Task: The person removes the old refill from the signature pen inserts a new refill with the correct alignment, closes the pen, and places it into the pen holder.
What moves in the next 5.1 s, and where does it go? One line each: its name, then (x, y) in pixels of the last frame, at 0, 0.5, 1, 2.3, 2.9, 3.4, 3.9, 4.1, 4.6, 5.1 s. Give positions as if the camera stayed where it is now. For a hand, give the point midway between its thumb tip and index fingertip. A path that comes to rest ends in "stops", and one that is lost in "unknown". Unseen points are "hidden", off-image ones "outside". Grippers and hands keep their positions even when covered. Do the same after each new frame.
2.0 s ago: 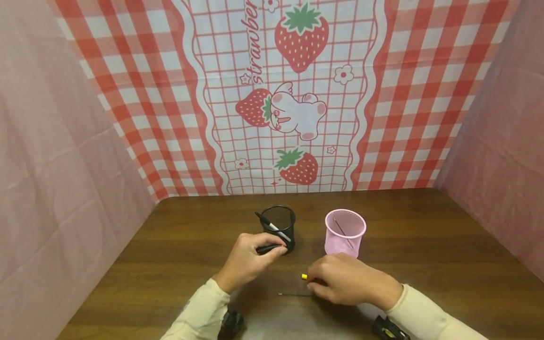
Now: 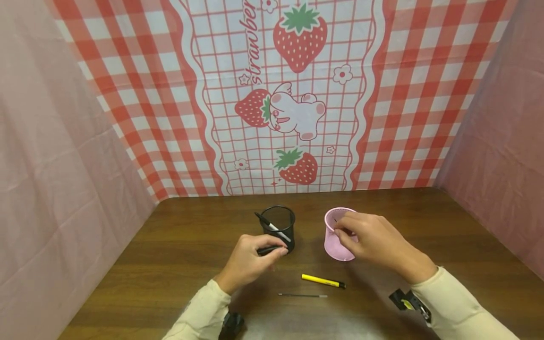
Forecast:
right hand: (342, 233) (341, 229) (344, 238) (342, 241) (345, 243) (345, 243) (345, 243) (344, 243) stops

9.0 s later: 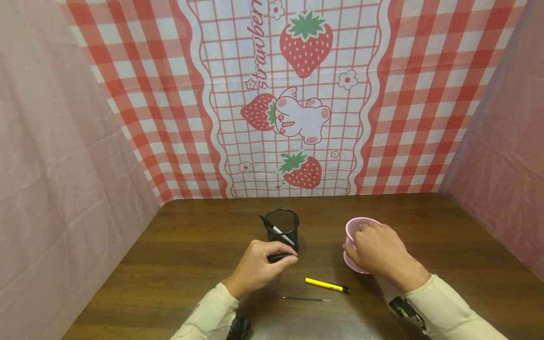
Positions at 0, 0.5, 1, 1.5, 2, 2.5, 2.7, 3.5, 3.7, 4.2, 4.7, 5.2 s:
thin pen refill: hidden hidden hidden (354, 215) (356, 209) (356, 208) (356, 203) (337, 219) (334, 225) (323, 234) (326, 237) (324, 244)
right hand: (358, 246) (354, 246) (350, 243) (350, 230) (355, 223) (356, 213) (355, 211) (344, 221) (338, 224) (330, 237) (332, 239) (333, 246)

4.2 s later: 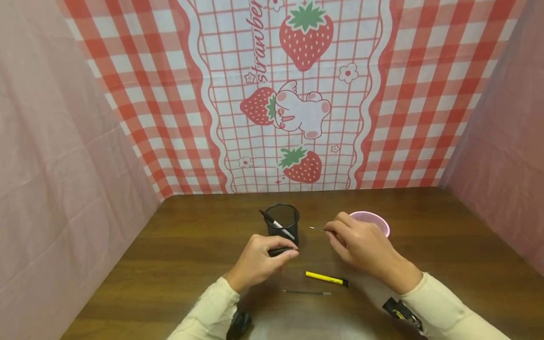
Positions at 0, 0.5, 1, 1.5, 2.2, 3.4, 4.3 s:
thin pen refill: (324, 230) (326, 232) (325, 239) (324, 243) (323, 244) (313, 251) (314, 251)
right hand: (330, 232) (332, 234) (333, 241) (333, 243) (331, 244) (323, 251) (323, 254)

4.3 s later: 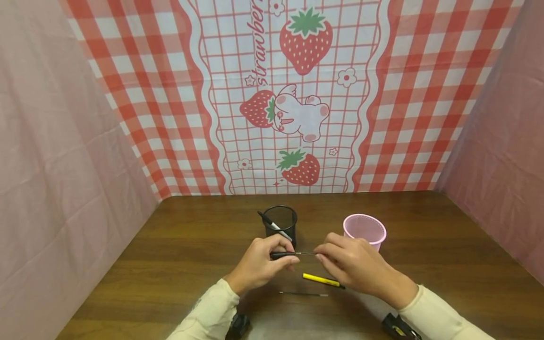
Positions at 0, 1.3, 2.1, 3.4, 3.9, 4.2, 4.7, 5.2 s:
black pen grip section: (282, 254) (286, 259) (291, 263) (286, 255) (286, 252) (286, 251) (288, 253) (290, 255)
thin pen refill: (312, 252) (307, 261) (309, 264) (311, 256) (310, 253) (310, 252) (310, 255) (310, 257)
left hand: (300, 256) (306, 260) (312, 266) (307, 255) (300, 253) (303, 252) (306, 255) (307, 257)
right hand: (321, 255) (315, 262) (314, 266) (320, 259) (321, 257) (323, 255) (320, 258) (318, 260)

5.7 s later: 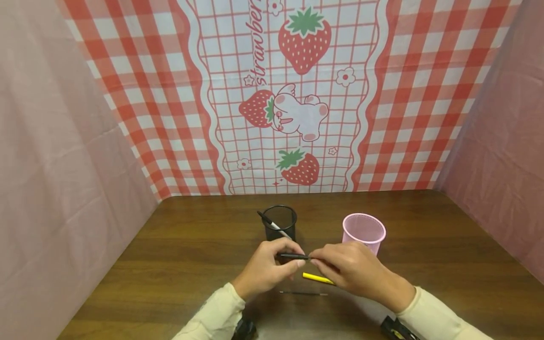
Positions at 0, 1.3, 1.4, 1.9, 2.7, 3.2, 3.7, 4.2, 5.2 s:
black pen grip section: (292, 256) (289, 255) (289, 255) (289, 257) (280, 250) (273, 246) stops
thin pen refill: (311, 258) (311, 257) (311, 256) (310, 257) (304, 247) (297, 242) (293, 240) (296, 242) (298, 243)
left hand: (308, 258) (307, 258) (307, 257) (306, 258) (298, 249) (290, 247) (286, 244) (290, 245) (291, 246)
right hand: (315, 260) (319, 258) (321, 257) (317, 260) (321, 242) (322, 239) (325, 240) (323, 262) (324, 282)

